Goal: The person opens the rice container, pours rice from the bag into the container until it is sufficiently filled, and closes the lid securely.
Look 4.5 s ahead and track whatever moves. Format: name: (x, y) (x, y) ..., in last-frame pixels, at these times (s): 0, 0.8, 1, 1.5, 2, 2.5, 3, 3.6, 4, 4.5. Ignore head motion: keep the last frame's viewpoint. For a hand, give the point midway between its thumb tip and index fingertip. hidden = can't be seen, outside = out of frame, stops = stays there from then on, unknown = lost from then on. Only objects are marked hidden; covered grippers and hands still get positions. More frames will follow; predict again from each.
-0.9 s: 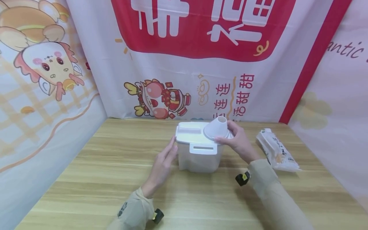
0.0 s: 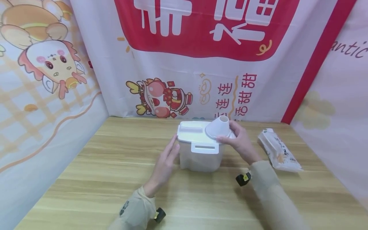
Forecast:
left hand: (175, 138) (177, 133) (180, 130) (192, 125) (192, 125) (193, 128) stops
right hand: (216, 130) (217, 129) (220, 129) (234, 133) (229, 137) stops

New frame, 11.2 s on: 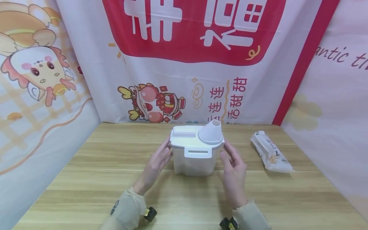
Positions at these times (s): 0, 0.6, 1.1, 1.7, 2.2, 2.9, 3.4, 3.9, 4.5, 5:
left hand: (167, 141) (166, 140) (167, 139) (167, 131) (167, 129) (168, 129) (168, 130) (166, 134) (166, 138) (167, 139)
right hand: (220, 145) (220, 145) (218, 145) (215, 146) (213, 147) (211, 142) (207, 143) (205, 136) (203, 136) (197, 143)

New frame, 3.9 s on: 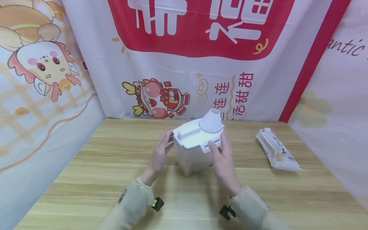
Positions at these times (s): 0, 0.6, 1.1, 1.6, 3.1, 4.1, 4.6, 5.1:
left hand: (170, 131) (170, 135) (171, 136) (173, 138) (176, 140) (176, 131) stops
right hand: (209, 133) (207, 133) (201, 140) (202, 136) (201, 140) (205, 143) (201, 144) (201, 145)

